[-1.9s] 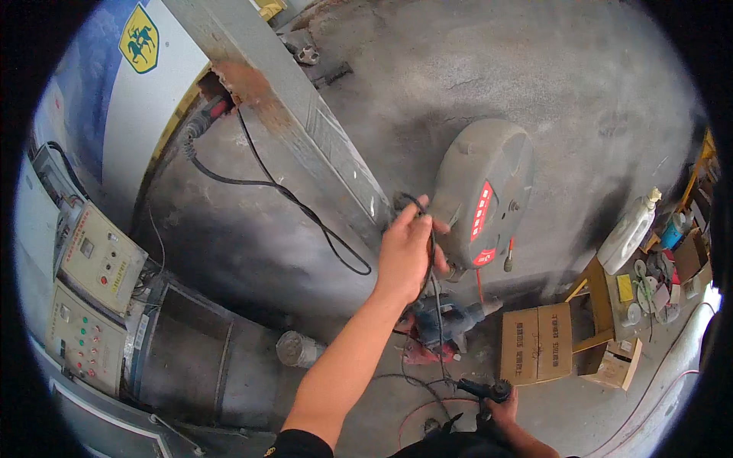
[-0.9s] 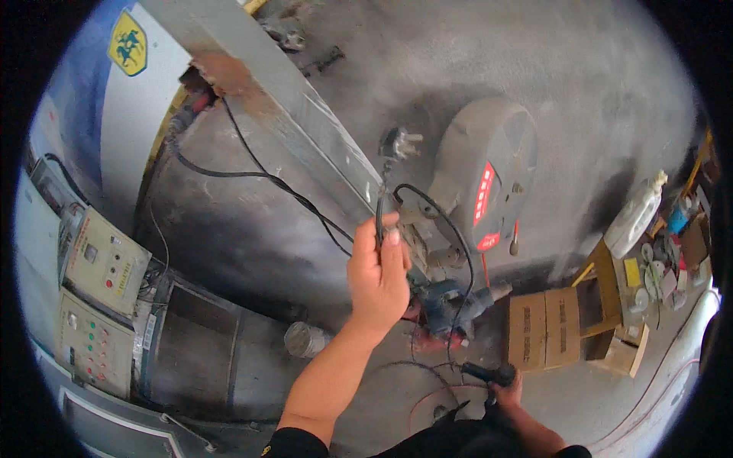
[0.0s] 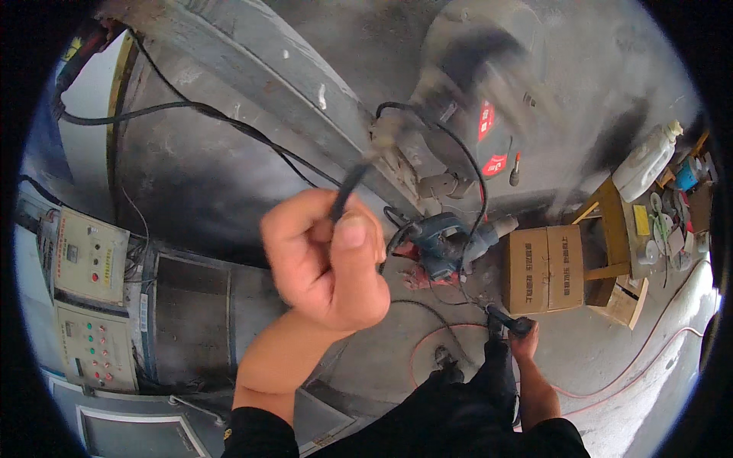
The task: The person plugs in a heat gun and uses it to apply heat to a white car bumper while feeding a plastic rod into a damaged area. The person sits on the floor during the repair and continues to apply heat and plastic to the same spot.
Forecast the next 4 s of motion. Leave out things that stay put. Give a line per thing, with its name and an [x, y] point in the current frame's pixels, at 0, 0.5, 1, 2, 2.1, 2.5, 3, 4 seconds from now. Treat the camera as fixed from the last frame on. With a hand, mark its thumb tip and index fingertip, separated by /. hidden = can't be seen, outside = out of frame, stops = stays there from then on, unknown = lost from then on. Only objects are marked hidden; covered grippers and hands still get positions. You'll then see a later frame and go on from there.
dark green heat gun: [518, 326] [535, 366] [548, 404] [559, 374] [560, 373] [582, 387] [568, 371] [497, 416]
black heat gun plug with cord: [475, 63] [399, 178] [369, 225] [374, 238] [377, 243] [384, 264] [402, 343] [435, 369]
left hand: [349, 228]/[339, 190] [429, 231]/[433, 202] [413, 230]/[410, 228] [391, 241]/[394, 241] [391, 244]/[393, 244] [391, 265]/[385, 264] [399, 349]/[398, 346] [434, 379]/[432, 384]
right hand: [512, 333]/[526, 321] [530, 370]/[542, 369] [545, 404]/[551, 406] [553, 375]/[561, 372] [552, 375]/[562, 371] [574, 391]/[584, 383] [562, 377]/[572, 364] [478, 440]/[485, 425]

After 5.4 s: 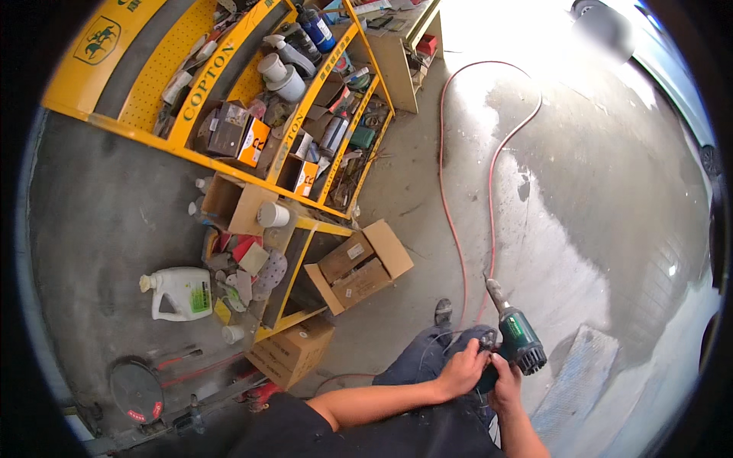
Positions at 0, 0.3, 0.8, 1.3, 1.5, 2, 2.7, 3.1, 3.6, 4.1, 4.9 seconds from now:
dark green heat gun: [518, 335] [650, 231] [489, 71] [460, 11] outside outside [508, 13] [512, 33] [474, 108] [475, 108] [459, 110]
black heat gun plug with cord: [487, 341] [480, 204] [479, 90] [460, 27] [482, 13] [489, 10] [511, 28] [511, 50] hidden hidden hidden
left hand: [485, 352]/[479, 351] [485, 217]/[483, 225] [481, 105]/[475, 101] [406, 105]/[404, 101] unknown
right hand: [496, 359]/[497, 346] [625, 251]/[624, 241] [487, 98]/[479, 97] [462, 29]/[458, 32] [487, 16]/[482, 16] [494, 10]/[493, 12] [520, 29]/[518, 28] [512, 53]/[514, 50] [473, 128]/[471, 125] [482, 133]/[480, 132] [466, 125]/[464, 125]

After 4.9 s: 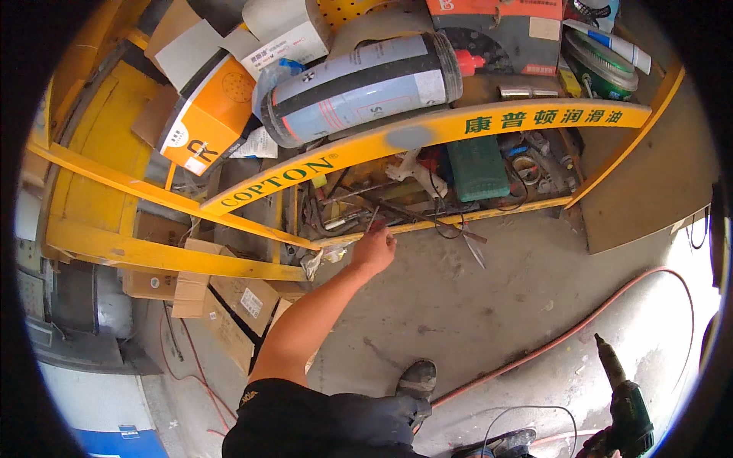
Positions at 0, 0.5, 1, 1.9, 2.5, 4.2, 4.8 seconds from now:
dark green heat gun: [629, 412] [622, 421] [622, 432] [631, 427] [608, 441] hidden hidden
thin white plastic rod: [373, 218] hidden hidden [388, 227] [485, 387] hidden hidden
left hand: [391, 243]/[385, 241] [335, 213]/[334, 212] [340, 210]/[340, 212] [347, 264]/[356, 261] [452, 422]/[448, 414] unknown
right hand: [590, 453]/[593, 437] outside/[587, 451] outside outside [587, 455]/[582, 455] unknown

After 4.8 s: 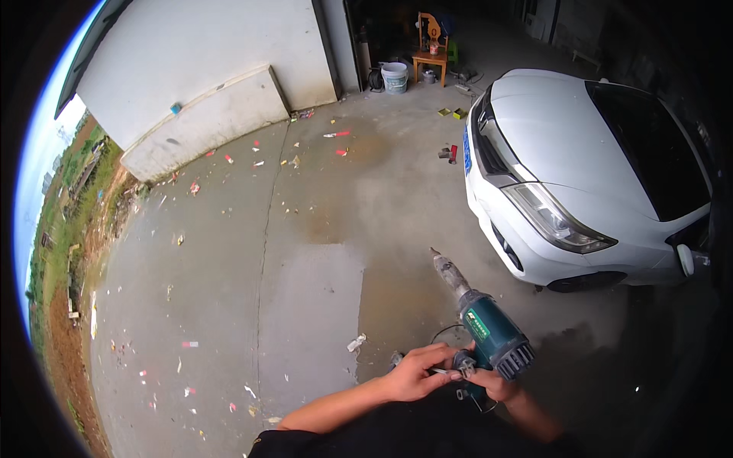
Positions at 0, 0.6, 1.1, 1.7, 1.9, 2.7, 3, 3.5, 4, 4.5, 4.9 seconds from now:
dark green heat gun: [490, 329] [444, 93] [472, 51] [466, 45] [470, 41] [472, 16] [466, 14] [472, 24] [482, 31] [482, 45] [478, 59]
black heat gun plug with cord: [463, 363] [408, 107] [331, 53] [386, 22] [394, 21] [440, 24] [450, 31] [483, 42] [495, 54] [499, 65] [495, 72]
thin white plastic rod: [441, 371] [418, 116] hidden hidden hidden [441, 24] [461, 30] [493, 38] [505, 49] [507, 59] [500, 66]
left hand: [456, 380]/[467, 350] [413, 112]/[404, 104] [331, 51]/[327, 52] [386, 22]/[385, 22] [395, 20]/[393, 21] [441, 24]/[440, 23] [452, 30]/[449, 31] [483, 40]/[481, 43] [496, 53]/[494, 56] [499, 63]/[498, 66] [495, 71]/[494, 74]
right hand: [464, 374]/[460, 356] [444, 107]/[436, 103] [469, 65]/[468, 66] [461, 48]/[461, 54] [464, 46]/[465, 50] [473, 17]/[473, 26] [480, 15]/[472, 21] [481, 16]/[479, 28] [491, 20]/[489, 31] [483, 37]/[488, 46] [482, 53]/[484, 60]

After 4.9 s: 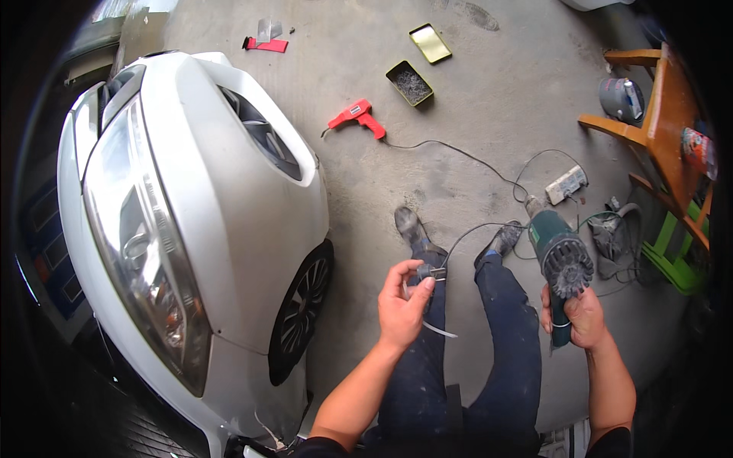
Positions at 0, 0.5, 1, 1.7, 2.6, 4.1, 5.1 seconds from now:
dark green heat gun: [557, 246] [515, 142] [490, 103] stops
black heat gun plug with cord: [425, 274] [404, 238] [407, 183] [493, 179] [569, 187] [564, 188] [560, 184]
thin white plastic rod: [440, 331] [418, 273] [434, 251] [457, 219] [436, 223] [442, 226] [442, 222]
left hand: [430, 282]/[418, 261] [411, 240]/[405, 229] [415, 189]/[410, 178] [490, 188]/[482, 151] [437, 232]/[439, 215] [440, 234]/[435, 217] [440, 226]/[437, 214]
right hand: [575, 304]/[545, 283] [509, 176]/[523, 162] [481, 131]/[498, 118] [493, 198]/[490, 176] [570, 193]/[572, 183] [563, 196]/[567, 188] [561, 192]/[562, 186]

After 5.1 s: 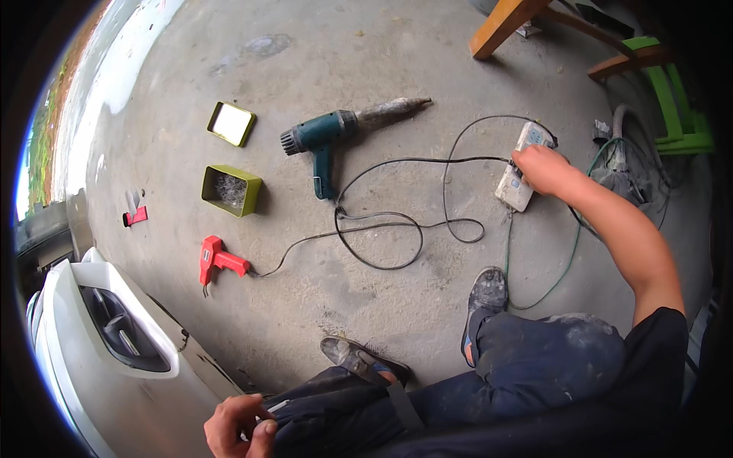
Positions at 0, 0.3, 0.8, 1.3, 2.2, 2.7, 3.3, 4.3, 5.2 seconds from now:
black heat gun plug with cord: [520, 167] [521, 170] [524, 173] [523, 172] [523, 189] [510, 153] [517, 163] [529, 176] [528, 164]
thin white plastic rod: [276, 406] [274, 414] [280, 412] [371, 314] [462, 196] hidden hidden [463, 177] [463, 197]
white power strip: [525, 167] [527, 172] [534, 168] [548, 162] [568, 159] [566, 163] [568, 160] [552, 165] [532, 150]
left hand: [269, 417]/[257, 398] [271, 424]/[255, 408] [268, 412]/[256, 399] [301, 377]/[294, 366] [517, 200]/[516, 191] [509, 163]/[501, 148] [516, 173]/[512, 155] [519, 181]/[525, 165] [517, 190]/[520, 170]
right hand: [530, 177]/[525, 167] [530, 182]/[527, 164] [530, 175]/[544, 166] [527, 174]/[536, 165] [541, 198]/[540, 203] [541, 201]/[540, 200] [541, 202]/[539, 202] [524, 180]/[532, 197] [529, 177]/[541, 193]

